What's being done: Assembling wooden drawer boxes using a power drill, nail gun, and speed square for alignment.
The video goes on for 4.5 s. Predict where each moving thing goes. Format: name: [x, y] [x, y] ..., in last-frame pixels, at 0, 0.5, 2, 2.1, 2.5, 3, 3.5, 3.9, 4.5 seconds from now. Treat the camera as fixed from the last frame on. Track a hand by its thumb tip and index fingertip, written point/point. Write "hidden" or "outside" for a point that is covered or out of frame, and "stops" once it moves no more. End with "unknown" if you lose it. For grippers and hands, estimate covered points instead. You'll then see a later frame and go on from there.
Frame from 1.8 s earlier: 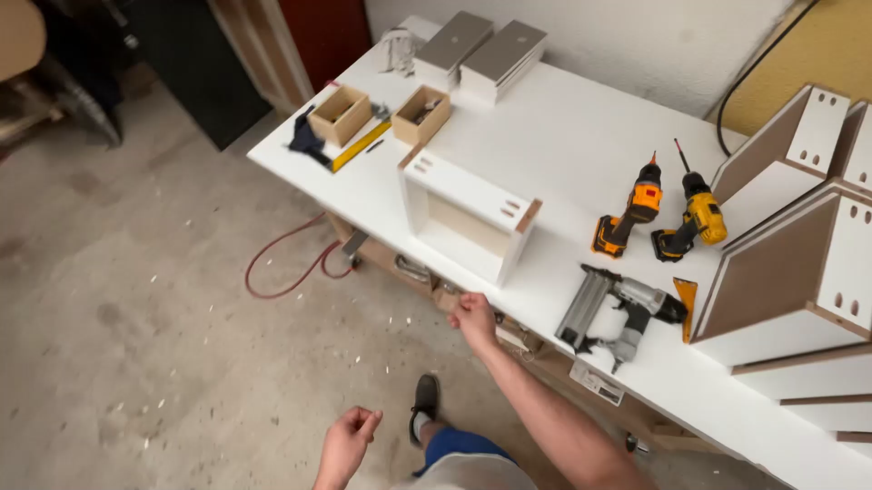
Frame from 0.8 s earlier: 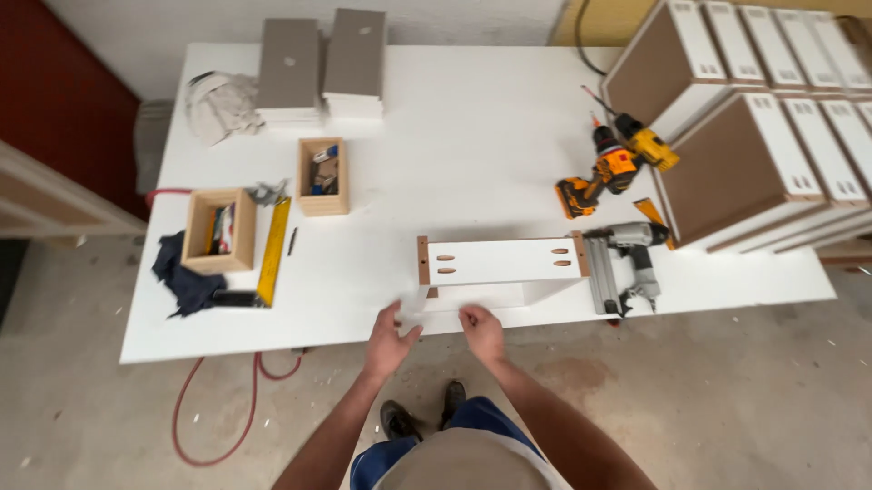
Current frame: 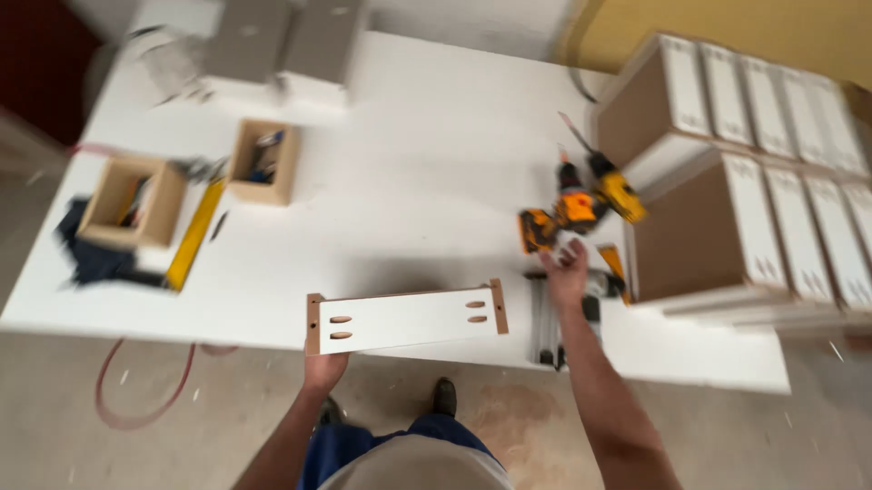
white wooden drawer box: [406, 321] [411, 327] [423, 322] [424, 321] [424, 319] [422, 323] [423, 326] [422, 323] [426, 308]
orange cordless drill: [564, 215] [583, 234] [419, 374] [419, 370] [417, 372] [418, 372] [420, 373] [419, 370] [456, 406]
left hand: [349, 332]/[345, 314] [357, 351]/[349, 340] [356, 363]/[333, 336] [357, 363]/[334, 335] [356, 362]/[333, 334] [356, 366]/[331, 339] [356, 369]/[332, 340] [356, 367]/[332, 339] [360, 343]/[333, 353]
right hand: [541, 250]/[574, 240] [567, 220]/[568, 218] [385, 379]/[408, 375] [383, 379]/[408, 374] [381, 377]/[405, 376] [378, 378]/[400, 372] [375, 374]/[398, 370] [379, 381]/[404, 368] [431, 425]/[448, 416]

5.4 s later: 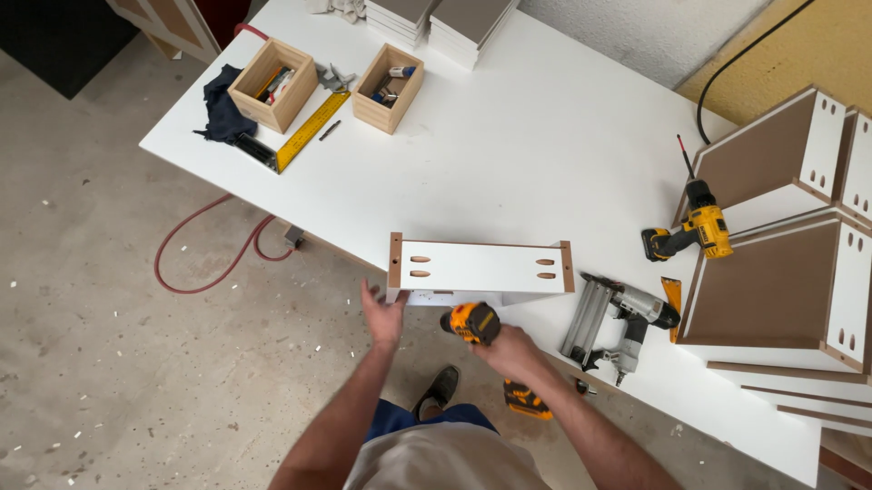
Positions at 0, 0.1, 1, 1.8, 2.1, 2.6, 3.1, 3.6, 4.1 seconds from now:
orange cordless drill: [495, 346] [483, 334] [459, 311] [461, 310] [460, 310] [462, 309] [460, 308] [465, 309] [482, 407]
left hand: [410, 291]/[364, 280] [405, 295]/[375, 259] [406, 311]/[388, 262] [405, 308]/[390, 267] [406, 308]/[391, 266] [406, 308]/[392, 266] [405, 307]/[391, 266] [405, 304]/[387, 261] [394, 277]/[375, 264]
right hand: [466, 352]/[482, 355] [458, 336]/[473, 336] [427, 301]/[445, 309] [432, 299]/[449, 314] [424, 298]/[447, 315] [425, 298]/[447, 317] [428, 301]/[450, 321] [436, 308]/[460, 319] [460, 408]/[469, 391]

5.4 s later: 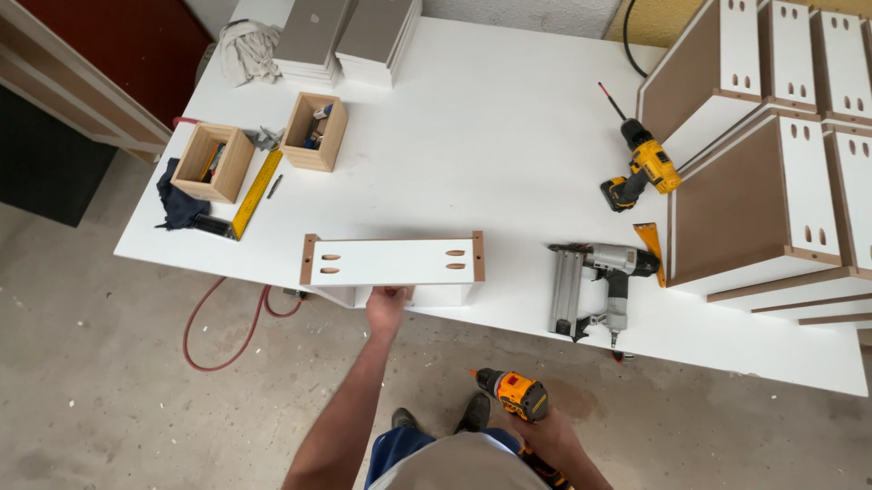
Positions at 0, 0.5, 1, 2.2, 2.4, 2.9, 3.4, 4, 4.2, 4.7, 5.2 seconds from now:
white wooden drawer box: [394, 269] [394, 269] [394, 269] [392, 279] [398, 278] [411, 288] [406, 291] [400, 288] [400, 286] [404, 291] [407, 290]
orange cordless drill: [526, 414] [538, 406] [535, 402] [510, 413] [487, 408] [431, 357] [427, 352] [423, 347] [426, 347] [437, 350] [438, 348]
left hand: [403, 290]/[399, 289] [435, 285]/[436, 288] [451, 283]/[452, 284] [412, 320]/[437, 301] [404, 321]/[434, 301] [395, 316]/[418, 311] [396, 314]/[416, 311] [381, 312]/[409, 307] [389, 317]/[410, 302] [380, 286]/[397, 276] [396, 315]/[415, 309]
right hand: [512, 419]/[517, 421] [520, 410]/[530, 419] [519, 409]/[527, 417] [497, 417]/[507, 412] [472, 412]/[483, 402] [416, 347]/[426, 372] [410, 331]/[418, 351] [408, 327]/[416, 346] [410, 326]/[418, 345] [418, 326]/[426, 347] [420, 328]/[425, 345]

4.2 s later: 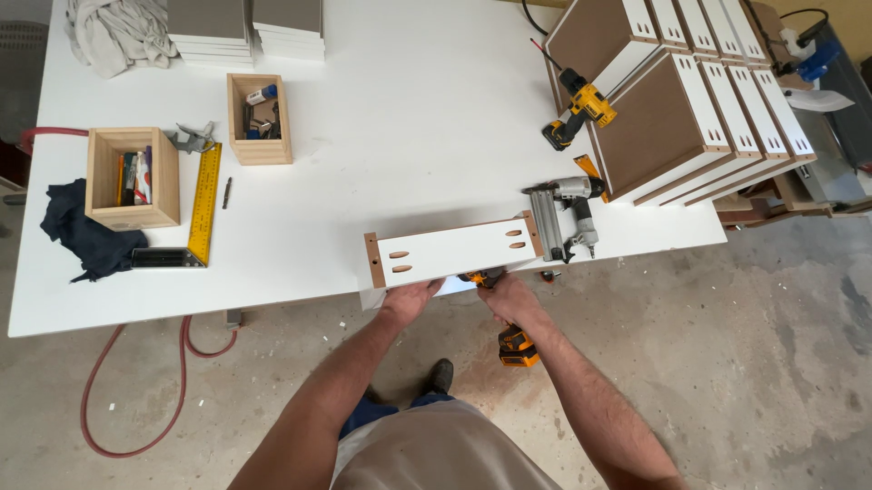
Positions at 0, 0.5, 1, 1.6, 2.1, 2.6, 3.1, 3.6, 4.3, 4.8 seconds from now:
orange cordless drill: [500, 302] [502, 303] [504, 300] [506, 309] [510, 328] [499, 308] stops
left hand: [425, 295]/[442, 275] [405, 269]/[418, 255] [428, 292]/[443, 281] [439, 296]/[445, 277] [409, 308]/[423, 295] [405, 298]/[426, 286] [408, 298]/[430, 286] stops
right hand: [479, 289]/[489, 304] [477, 289]/[488, 305] [481, 289]/[489, 303] [483, 302]/[500, 327] [488, 331]/[506, 354] [478, 291]/[488, 302] stops

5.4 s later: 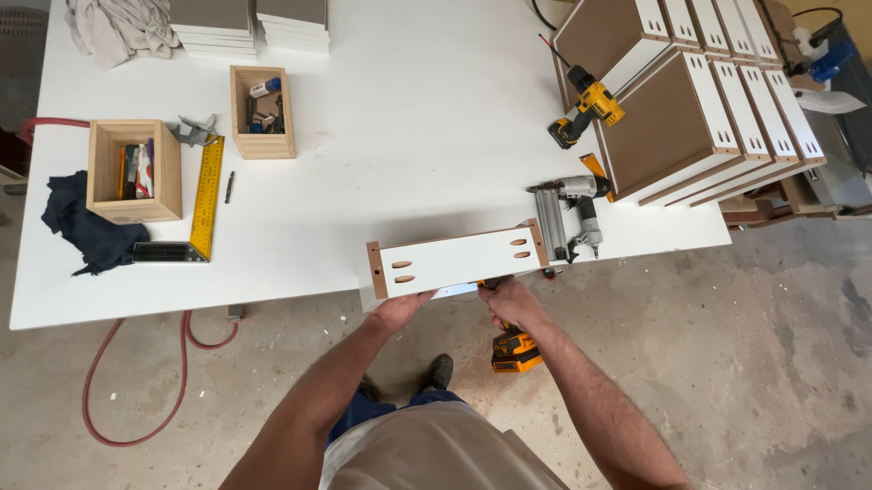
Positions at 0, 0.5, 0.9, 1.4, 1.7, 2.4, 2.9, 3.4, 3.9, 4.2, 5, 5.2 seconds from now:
white wooden drawer box: [455, 265] [457, 263] [458, 264] [458, 268] [459, 267] [459, 268] [459, 269] [459, 266] [448, 255] [427, 249] [394, 264] [394, 264]
orange cordless drill: [503, 309] [504, 306] [505, 309] [506, 313] [507, 313] [506, 315] [506, 315] [512, 312] [541, 373] [579, 340] [543, 197] [548, 194]
left hand: [407, 306]/[430, 295] [409, 307]/[431, 295] [414, 303]/[436, 293] [410, 309]/[430, 299] [411, 309]/[434, 294] [408, 311]/[430, 296] [415, 314]/[437, 294] [413, 311]/[434, 299] [414, 286]/[434, 271] [427, 287]/[429, 266] [432, 319]/[433, 310] [353, 338]/[352, 331]
right hand: [480, 292]/[488, 305] [481, 288]/[489, 302] [480, 291]/[490, 305] [484, 296]/[491, 312] [483, 295]/[490, 310] [480, 297]/[488, 312] [479, 298]/[488, 314] [486, 296]/[495, 314] [523, 371]/[531, 389] [555, 343]/[557, 347] [522, 204]/[519, 195] [523, 201]/[525, 190]

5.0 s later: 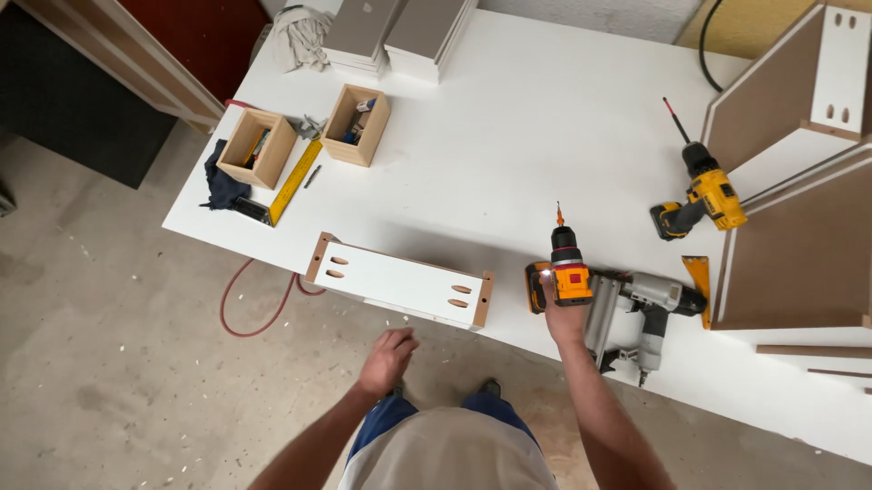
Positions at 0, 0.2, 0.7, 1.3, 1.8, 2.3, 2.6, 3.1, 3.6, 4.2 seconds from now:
white wooden drawer box: [399, 284] [399, 284] [435, 298] [467, 459] outside outside outside outside outside [516, 432]
left hand: [411, 352]/[417, 344] [343, 333]/[345, 327] [333, 247]/[334, 238] [374, 477]/[410, 440] outside outside outside outside outside outside/[351, 395]
right hand: [545, 278]/[552, 268] [542, 276]/[554, 265] [471, 326]/[474, 342] [521, 441]/[521, 433] outside outside outside outside outside outside

